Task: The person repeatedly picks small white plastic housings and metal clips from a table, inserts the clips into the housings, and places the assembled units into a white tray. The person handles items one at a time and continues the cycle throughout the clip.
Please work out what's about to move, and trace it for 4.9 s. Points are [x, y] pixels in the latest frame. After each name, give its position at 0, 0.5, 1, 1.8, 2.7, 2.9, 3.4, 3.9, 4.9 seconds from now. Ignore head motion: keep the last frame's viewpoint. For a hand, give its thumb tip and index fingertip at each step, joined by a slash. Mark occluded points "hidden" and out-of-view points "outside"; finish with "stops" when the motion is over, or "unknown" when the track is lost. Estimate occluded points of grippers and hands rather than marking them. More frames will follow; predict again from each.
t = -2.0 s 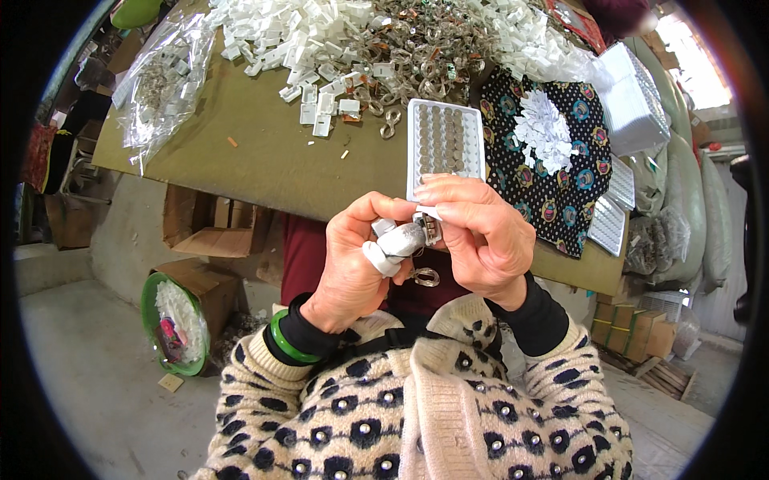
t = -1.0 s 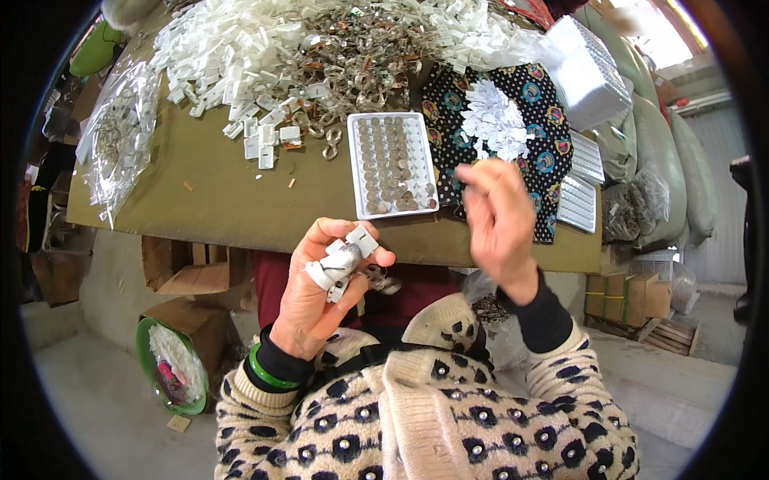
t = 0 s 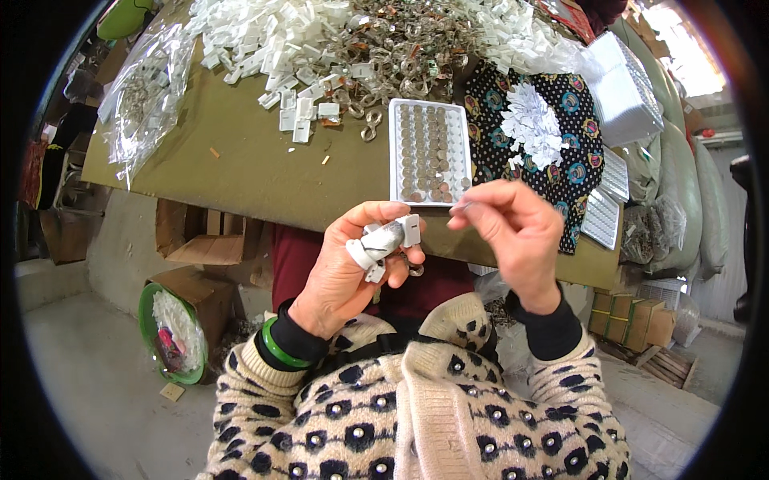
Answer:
clear ring with metal clip: hidden hidden hidden hidden [340, 142] [344, 159] [376, 189] [373, 226] [388, 213]
small white tab: [458, 206] [418, 234] hidden hidden hidden hidden hidden hidden hidden
left hand: [384, 225]/[400, 208] [382, 230]/[399, 215] [390, 230]/[400, 219] [157, 80]/[162, 48] [325, 158]/[332, 136] [336, 175]/[335, 148] [336, 199]/[346, 191] [327, 229]/[355, 232] [308, 128]/[295, 113]
right hand: [472, 207]/[467, 199] [425, 235]/[429, 230] [425, 240]/[420, 229] [410, 170]/[409, 161] [354, 147]/[346, 126] [359, 166]/[350, 147] [376, 204]/[374, 187] [387, 232]/[382, 227] [393, 222]/[395, 210]

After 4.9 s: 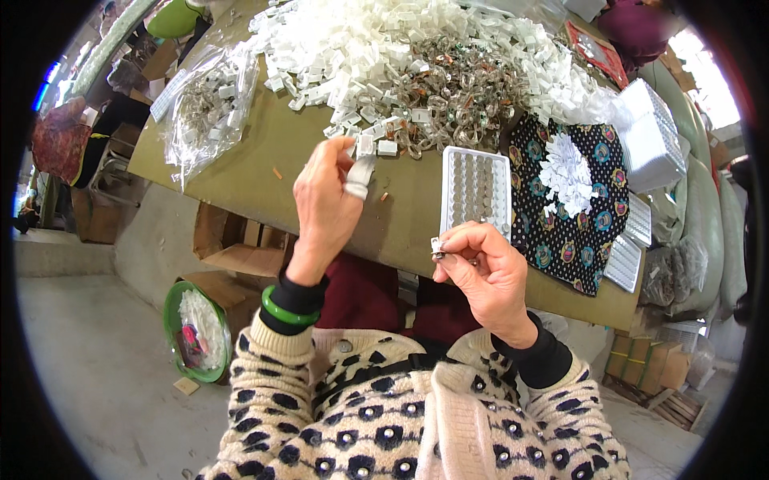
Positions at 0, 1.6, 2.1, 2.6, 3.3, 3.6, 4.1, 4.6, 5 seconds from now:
hinged white plastic housing: [365, 148] [438, 236] [435, 237] [433, 244] [433, 255] [422, 247] [427, 257] [442, 259] [439, 265]
clear ring with metal clip: [439, 251] [456, 254] [444, 259] [450, 256] [444, 263] [442, 272] [447, 277] [442, 269] [449, 268]
left hand: [370, 164]/[358, 149] [427, 262]/[431, 225] [433, 269]/[428, 238] [432, 259]/[422, 244] [433, 260]/[421, 255] [420, 259]/[423, 248] [424, 265]/[426, 238] [434, 271]/[445, 254] [443, 273]/[447, 260]
right hand: [442, 259]/[445, 249] [466, 257]/[469, 249] [455, 262]/[456, 254] [457, 267]/[455, 262] [454, 264]/[453, 267] [450, 264]/[455, 267] [448, 274]/[451, 268] [510, 231]/[511, 220] [518, 241]/[519, 235]

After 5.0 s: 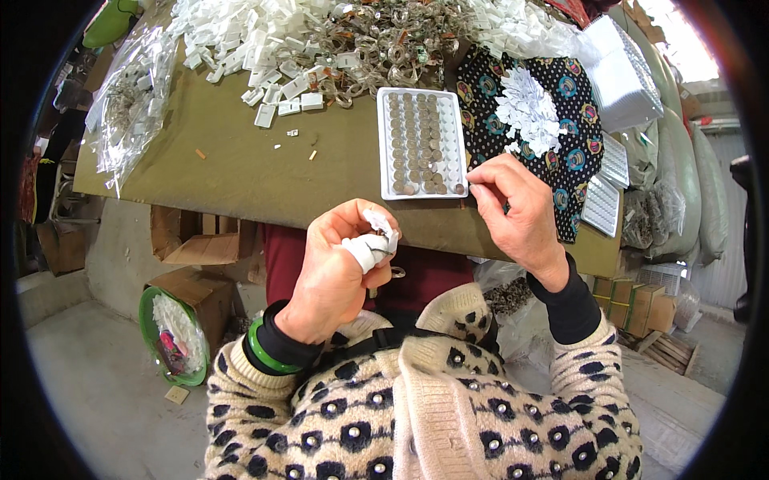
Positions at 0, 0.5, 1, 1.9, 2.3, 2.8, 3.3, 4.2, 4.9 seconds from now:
hinged white plastic housing: [381, 226] [409, 206] [412, 210] [399, 206] [403, 196] [413, 214] [415, 220] [407, 238] [399, 238]
clear ring with metal clip: [397, 227] [408, 224] [409, 230] [401, 219] [405, 219] [413, 242] [407, 243] hidden hidden
small silver button cell: [459, 188] [459, 190] [418, 217] [408, 211] [404, 208] hidden hidden hidden hidden
small silver button cell: hidden hidden hidden [435, 171] [424, 202] [413, 231] hidden hidden hidden
left hand: [389, 234]/[393, 218] [401, 229]/[404, 198] [406, 236]/[406, 205] [382, 222]/[391, 199] [378, 215]/[390, 189] [388, 242]/[400, 214] [392, 245]/[396, 227] [383, 242]/[392, 218] [375, 238]/[385, 223]
right hand: [479, 187]/[478, 180] [466, 194]/[465, 185] [432, 234]/[427, 219] [439, 185]/[444, 172] [430, 206]/[438, 196] [420, 230]/[424, 223] [414, 231]/[412, 188] [413, 249]/[407, 229] [470, 210]/[470, 185]

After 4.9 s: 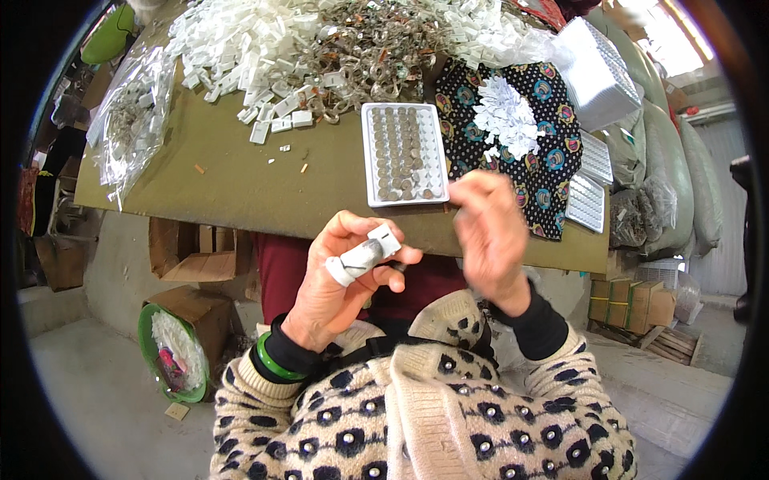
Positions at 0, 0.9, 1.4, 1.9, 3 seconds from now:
hinged white plastic housing: [384, 240] [396, 243] [398, 249] [391, 248] hidden
small white tab: hidden [469, 188] [409, 242] [400, 243] hidden
left hand: [362, 239]/[371, 227] [370, 236]/[385, 221] [370, 241]/[389, 226] [366, 239]/[384, 225] [115, 144]/[96, 116]
right hand: [451, 212]/[450, 187] [476, 189]/[475, 185] [410, 241]/[417, 236] [407, 241]/[411, 238] [476, 286]/[476, 287]

